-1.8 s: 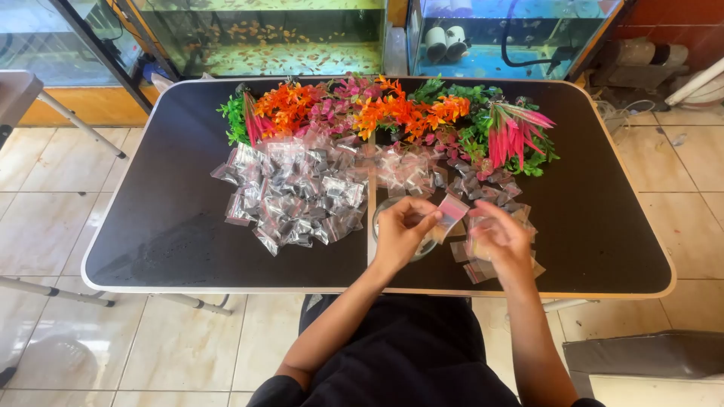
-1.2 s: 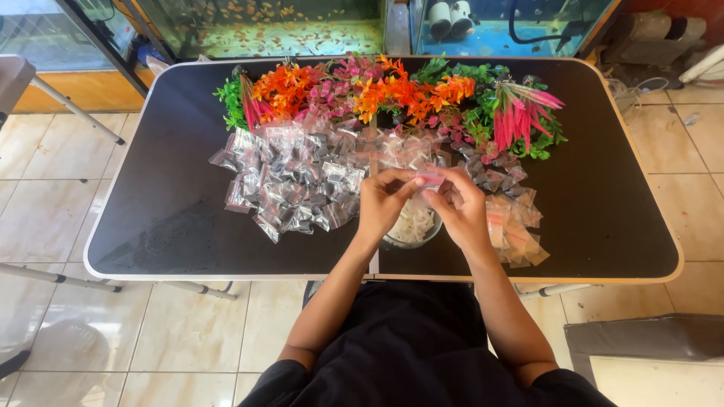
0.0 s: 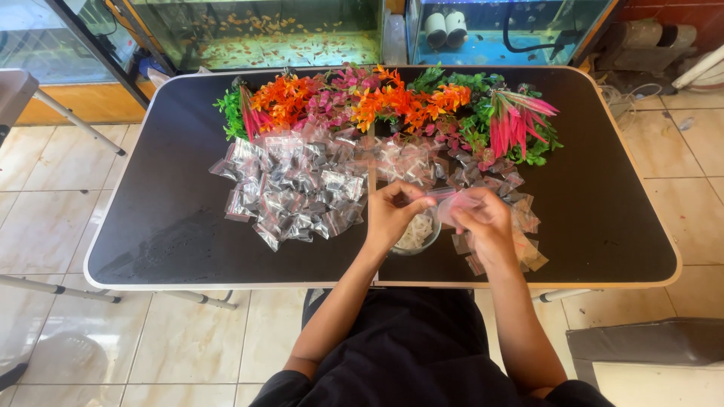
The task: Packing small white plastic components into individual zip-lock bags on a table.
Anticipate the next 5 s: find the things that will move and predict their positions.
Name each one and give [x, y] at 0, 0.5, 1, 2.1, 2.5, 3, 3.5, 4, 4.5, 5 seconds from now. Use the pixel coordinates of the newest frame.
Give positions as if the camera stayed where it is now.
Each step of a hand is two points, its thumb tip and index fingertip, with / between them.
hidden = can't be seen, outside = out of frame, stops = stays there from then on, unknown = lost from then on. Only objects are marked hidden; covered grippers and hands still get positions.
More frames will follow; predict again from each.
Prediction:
small clear zip-lock bag: [432, 205] [421, 207] [423, 217] [422, 219] [429, 216] [425, 217] [415, 214] [406, 211] [397, 201] [398, 200]
spare clear zip-lock bag: [455, 209] [484, 226] [487, 228] [487, 228] hidden hidden hidden hidden hidden hidden
left hand: [440, 201]/[425, 194] [426, 200]/[430, 193] [436, 215]/[430, 209] [430, 217]/[426, 214] [427, 214]/[431, 209] [428, 211]/[430, 206] [424, 214]/[418, 209] [419, 207]/[411, 205] [394, 194]/[406, 190] [399, 196]/[398, 189]
right hand: [450, 210]/[459, 197] [479, 232]/[492, 224] [440, 226]/[442, 200] [419, 219]/[420, 207] [425, 216]/[428, 203] [421, 219]/[421, 209] [415, 228]/[414, 214] [400, 240]/[407, 225] [403, 234]/[406, 230] [418, 211]/[411, 211]

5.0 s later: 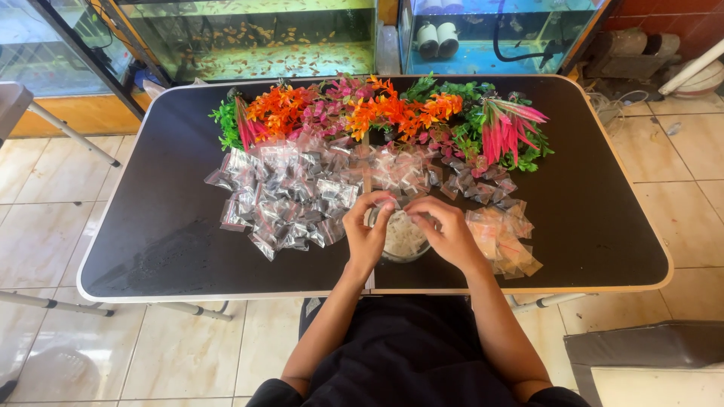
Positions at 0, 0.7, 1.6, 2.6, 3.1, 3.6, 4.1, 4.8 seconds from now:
small clear zip-lock bag: [391, 206] [390, 213] [399, 193] [406, 195] [411, 213] [416, 216] stops
small white plastic component: [408, 215] [417, 217] [431, 198] [427, 196] [426, 212] [430, 218] [422, 215] [415, 220]
left hand: [393, 202]/[391, 194] [398, 204]/[385, 198] [415, 199]/[397, 174] [419, 199]/[405, 183] [413, 213]/[412, 206] [416, 218]/[407, 211] [421, 221]/[416, 209] [424, 224]/[421, 212]
right hand: [411, 217]/[405, 216] [415, 222]/[417, 213] [421, 200]/[428, 183] [413, 197]/[420, 178] [414, 209]/[415, 199] [415, 217]/[427, 203] [414, 216]/[414, 208] [423, 219]/[423, 215]

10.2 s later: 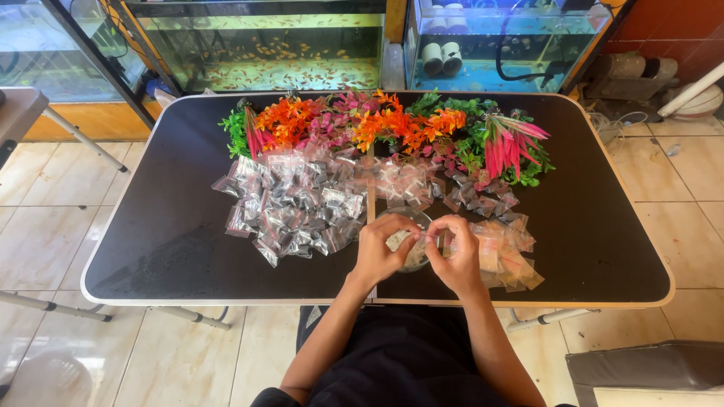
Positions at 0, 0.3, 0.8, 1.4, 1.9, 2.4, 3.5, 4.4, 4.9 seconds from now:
small clear zip-lock bag: [421, 236] [420, 238] [417, 236] [414, 233] [369, 203] [381, 199] hidden hidden hidden
small clear zip-lock bag: hidden hidden hidden hidden [457, 246] [457, 246] [455, 248] [450, 227] [448, 226]
left hand: [422, 234]/[422, 233] [422, 236]/[420, 236] [418, 234]/[416, 238] [411, 227]/[408, 231] [362, 198]/[362, 199] [377, 203]/[377, 199] [377, 204]/[379, 184] [395, 219]/[389, 211] [395, 220]/[390, 218]
right hand: [427, 236]/[434, 229] [424, 237]/[431, 231] [423, 238]/[435, 237] [423, 237]/[441, 238] [465, 223]/[473, 228] [465, 256]/[465, 236] [460, 241]/[460, 238] [455, 233]/[456, 222] [451, 222]/[453, 218]

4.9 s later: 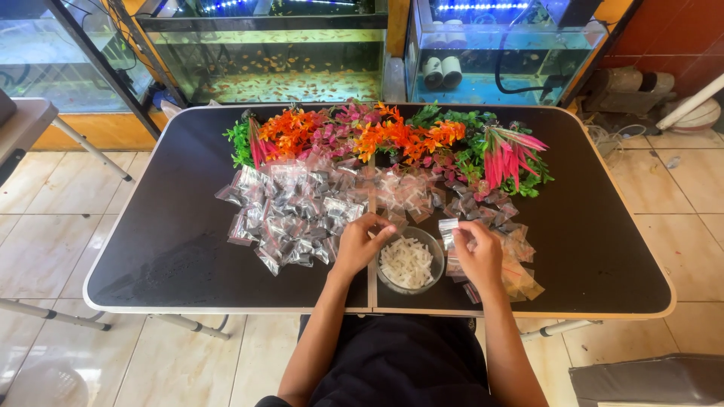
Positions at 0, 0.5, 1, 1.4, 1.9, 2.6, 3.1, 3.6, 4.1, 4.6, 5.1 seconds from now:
small clear zip-lock bag: [449, 235] [474, 235] [472, 245] [472, 242] [469, 242] [479, 231] [472, 239] [476, 235] [403, 233] [405, 237] [400, 239]
left hand: [397, 229]/[392, 228] [392, 224]/[391, 227] [391, 224]/[392, 227] [391, 224]/[392, 228] [391, 224]/[391, 228] [389, 213]/[392, 217] [400, 213]/[398, 215] [399, 215]/[397, 216] [409, 234]/[408, 216] [410, 230]/[411, 222] [407, 230]/[405, 225]
right hand: [452, 232]/[454, 227] [483, 233]/[481, 229] [477, 239]/[471, 236] [479, 234]/[471, 231] [475, 241]/[475, 238] [490, 228]/[488, 223] [478, 236]/[479, 234] [481, 231]/[480, 231] [414, 229]/[412, 227] [411, 228]/[406, 228] [405, 233]/[403, 229]

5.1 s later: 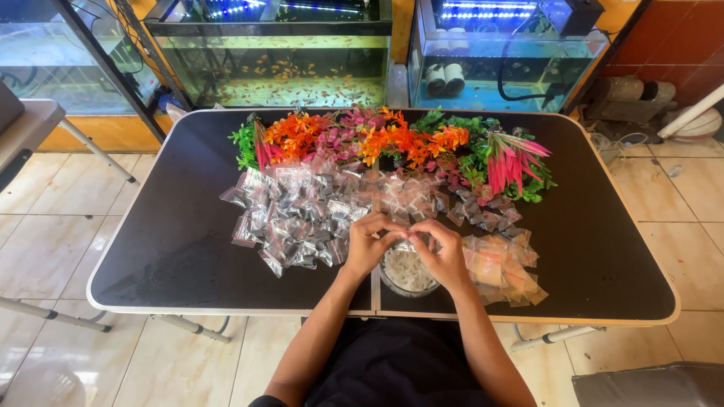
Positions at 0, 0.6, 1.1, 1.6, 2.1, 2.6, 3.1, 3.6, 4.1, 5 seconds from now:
small clear zip-lock bag: [405, 242] [403, 240] [403, 237] [405, 237] [400, 229] [404, 234] [408, 238] [400, 228] [403, 231] [396, 233]
left hand: [412, 233]/[409, 229] [412, 234]/[405, 232] [406, 229]/[409, 228] [412, 236]/[406, 232] [397, 220]/[397, 213] [414, 245]/[403, 223] [413, 238]/[413, 231] [400, 233]/[398, 211] [404, 228]/[405, 224] [407, 236]/[398, 229]
right hand: [410, 236]/[408, 232] [408, 240]/[404, 235] [406, 238]/[408, 232] [404, 242]/[407, 225] [403, 244]/[408, 221] [400, 247]/[406, 222] [401, 242]/[405, 236] [402, 240]/[407, 249] [400, 253]/[404, 248] [404, 269]/[404, 266]

